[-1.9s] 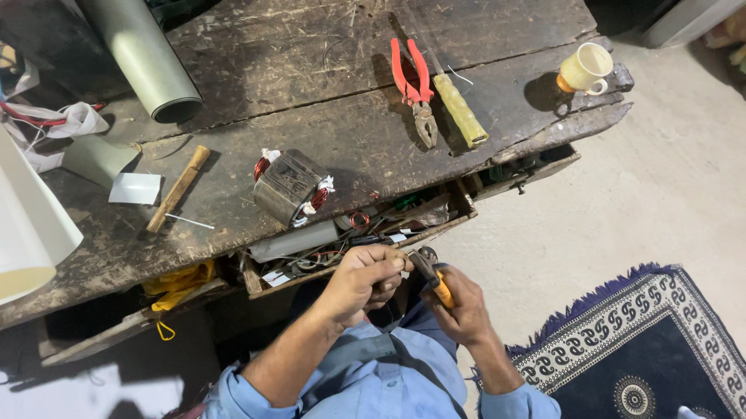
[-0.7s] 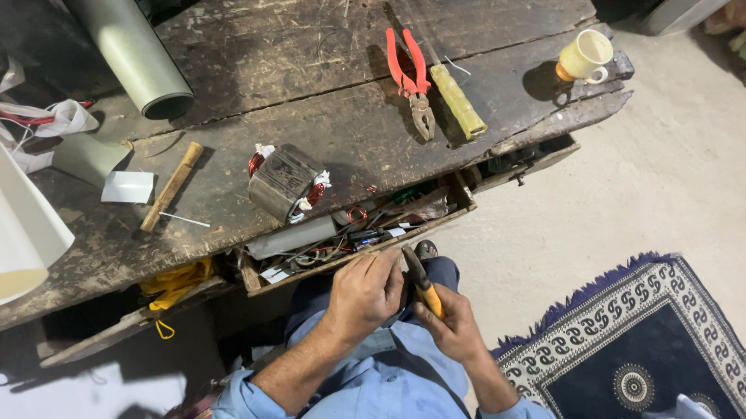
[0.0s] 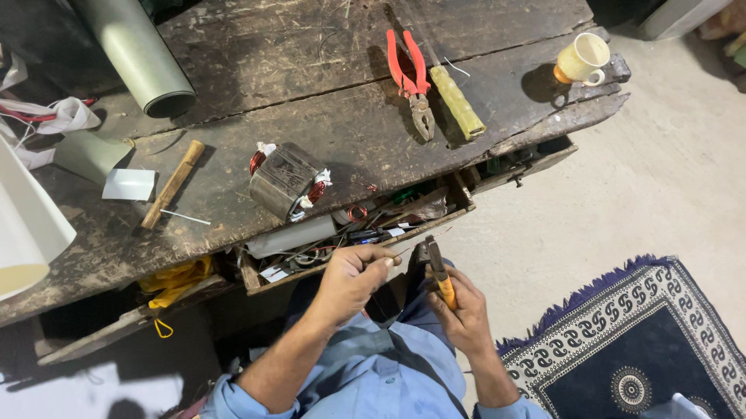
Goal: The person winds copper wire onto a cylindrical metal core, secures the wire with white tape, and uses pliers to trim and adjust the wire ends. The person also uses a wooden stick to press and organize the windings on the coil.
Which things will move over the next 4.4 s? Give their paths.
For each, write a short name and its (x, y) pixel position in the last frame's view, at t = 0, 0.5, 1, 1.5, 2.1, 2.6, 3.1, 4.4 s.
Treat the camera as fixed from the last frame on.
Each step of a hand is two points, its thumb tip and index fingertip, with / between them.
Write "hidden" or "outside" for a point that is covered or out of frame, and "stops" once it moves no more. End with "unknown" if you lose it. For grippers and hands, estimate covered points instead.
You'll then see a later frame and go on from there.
orange-handled pliers: (442, 278) (443, 279) (444, 279) (445, 281) (510, 119) (493, 107) stops
length of thin copper wire: (404, 251) (407, 249) (408, 248) (408, 248) (377, 285) (359, 274) (385, 279) (339, 287)
left hand: (390, 263)/(400, 261) (385, 264)/(396, 264) (385, 266)/(393, 262) (384, 268)/(389, 263) (371, 258)/(380, 260) (331, 243)/(341, 243) (365, 252)/(374, 257) (301, 254)/(307, 259)
right hand: (426, 293)/(427, 275) (427, 291)/(436, 284) (429, 292)/(440, 291) (432, 294)/(443, 291) (486, 136)/(510, 131) (379, 292)/(369, 281) (404, 296)/(393, 282) (396, 318)/(387, 313)

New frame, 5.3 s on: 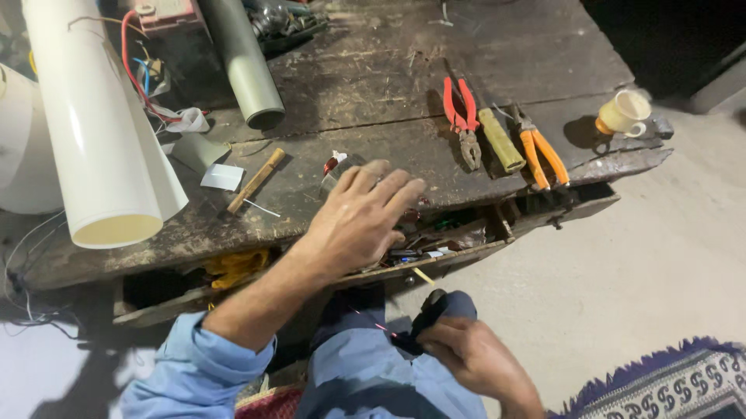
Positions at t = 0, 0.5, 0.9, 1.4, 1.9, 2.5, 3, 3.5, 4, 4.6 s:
length of thin copper wire: (385, 328) (449, 342) (469, 320) (427, 261) (444, 250) (386, 330) (321, 220) (368, 246) (380, 253) (361, 247)
left hand: (398, 238)/(417, 187) (416, 151)/(416, 140) (435, 321)/(445, 272) (410, 282)/(421, 284) (367, 237)/(379, 249) (380, 243)/(392, 242) (301, 227)/(313, 223) (334, 247)/(345, 244) (341, 246)/(349, 246) (290, 216)/(294, 211)
right hand: (431, 349)/(426, 342) (461, 350)/(456, 341) (485, 330)/(480, 320) (453, 264)/(446, 255) (515, 269)/(510, 264) (381, 323)/(379, 306) (439, 359)/(437, 352) (380, 305)/(395, 248) (421, 290)/(419, 272) (409, 258)/(410, 237)

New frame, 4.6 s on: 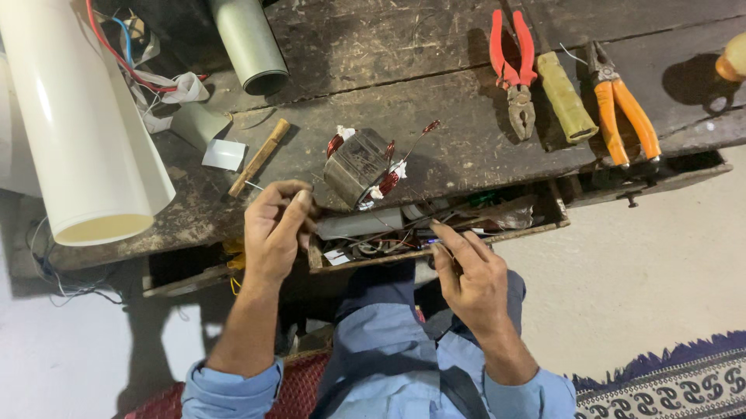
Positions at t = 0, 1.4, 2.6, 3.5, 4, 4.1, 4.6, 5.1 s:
length of thin copper wire: (379, 232) (395, 204) (380, 227) (383, 251) (382, 225) (396, 234) (422, 245) (427, 225)
left hand: (301, 196)/(305, 190) (339, 147)/(352, 133) (342, 147)/(347, 119) (340, 161)/(354, 140) (353, 151)/(361, 138) (355, 152)/(362, 139) (356, 151)/(359, 143) (351, 156)/(353, 150)
right hand: (434, 246)/(435, 223) (400, 213)/(410, 190) (403, 216)/(409, 184) (461, 252)/(463, 236) (383, 237)/(379, 236) (402, 242)/(397, 244) (454, 280)/(452, 277) (458, 279)/(451, 284)

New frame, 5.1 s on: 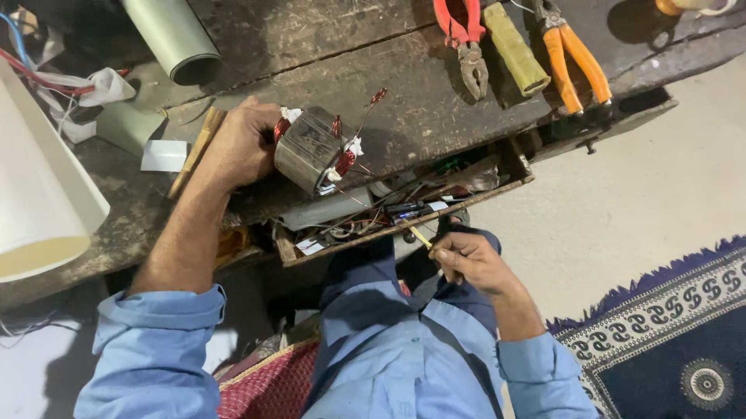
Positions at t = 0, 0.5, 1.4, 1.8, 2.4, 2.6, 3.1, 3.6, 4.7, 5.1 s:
metal stator core with copper windings: (311, 150) (310, 150) (332, 155) (334, 156) (355, 161) (362, 160) (347, 171) (360, 168) (408, 174) (401, 169)
length of thin copper wire: (396, 200) (411, 200) (358, 192) (361, 190) (390, 196) (391, 194) (385, 200) (400, 199) hidden hidden
left hand: (306, 140)/(307, 133) (298, 126)/(295, 118) (310, 149)/(309, 133) (309, 155)/(310, 132) (307, 180)/(313, 161) (314, 184)/(317, 163) (288, 203)/(297, 165) (298, 198)/(310, 161) (321, 216)/(326, 178) (330, 220)/(327, 171)
right hand: (435, 249)/(429, 255) (465, 265)/(459, 239) (353, 197)/(381, 164) (357, 188)/(372, 160) (394, 184)/(386, 166) (398, 184)/(384, 161) (386, 192)/(380, 174) (407, 194)/(395, 173) (458, 181)/(455, 168) (440, 189)/(432, 172)

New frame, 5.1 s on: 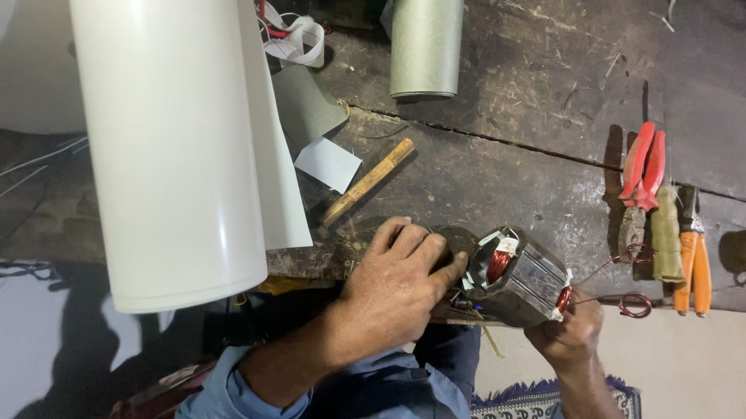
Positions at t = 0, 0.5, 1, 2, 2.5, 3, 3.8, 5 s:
metal stator core with copper windings: (519, 278) (482, 239) (497, 238) (481, 228) (484, 230) (489, 232) stops
length of thin copper wire: hidden hidden (472, 263) (460, 291) (476, 283) (445, 316) (520, 401) (450, 295)
left hand: (440, 300)/(461, 250) (459, 287)/(448, 200) (466, 271)/(448, 206) (452, 262)/(445, 193) (456, 262)/(451, 190) (461, 265)/(449, 193) (491, 372)/(484, 353) (442, 276)/(438, 286)
right hand: (522, 300)/(526, 283) (487, 281)/(492, 269) (483, 282)/(483, 266) (476, 340)/(477, 331) (489, 299)/(490, 279) (445, 360)/(450, 334) outside/(557, 418) (457, 308)/(465, 298)

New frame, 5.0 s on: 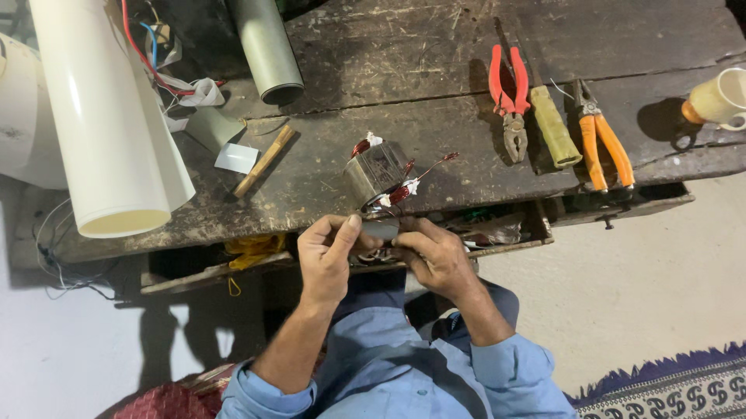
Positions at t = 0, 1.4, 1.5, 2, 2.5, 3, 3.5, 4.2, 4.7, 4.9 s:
length of thin copper wire: (379, 239) (389, 230) (390, 231) (392, 218) (400, 223) (402, 222) (404, 226) (415, 215) (428, 211) (429, 210)
left hand: (354, 220)/(361, 231) (391, 154)/(412, 125) (390, 151)/(408, 122) (342, 130)/(338, 116) (354, 142)/(362, 119) (363, 145)/(380, 137) (369, 153)/(373, 150) (352, 173)/(362, 152) (337, 176)/(360, 153) (325, 175)/(354, 154)
right hand: (400, 253)/(398, 240) (391, 228)/(395, 220) (391, 227)/(394, 218) (396, 227)/(390, 213) (412, 232)/(425, 219) (410, 226)/(426, 248) (414, 230)/(417, 244) (419, 222)/(423, 214) (448, 229)/(446, 212) (448, 227)/(444, 207)

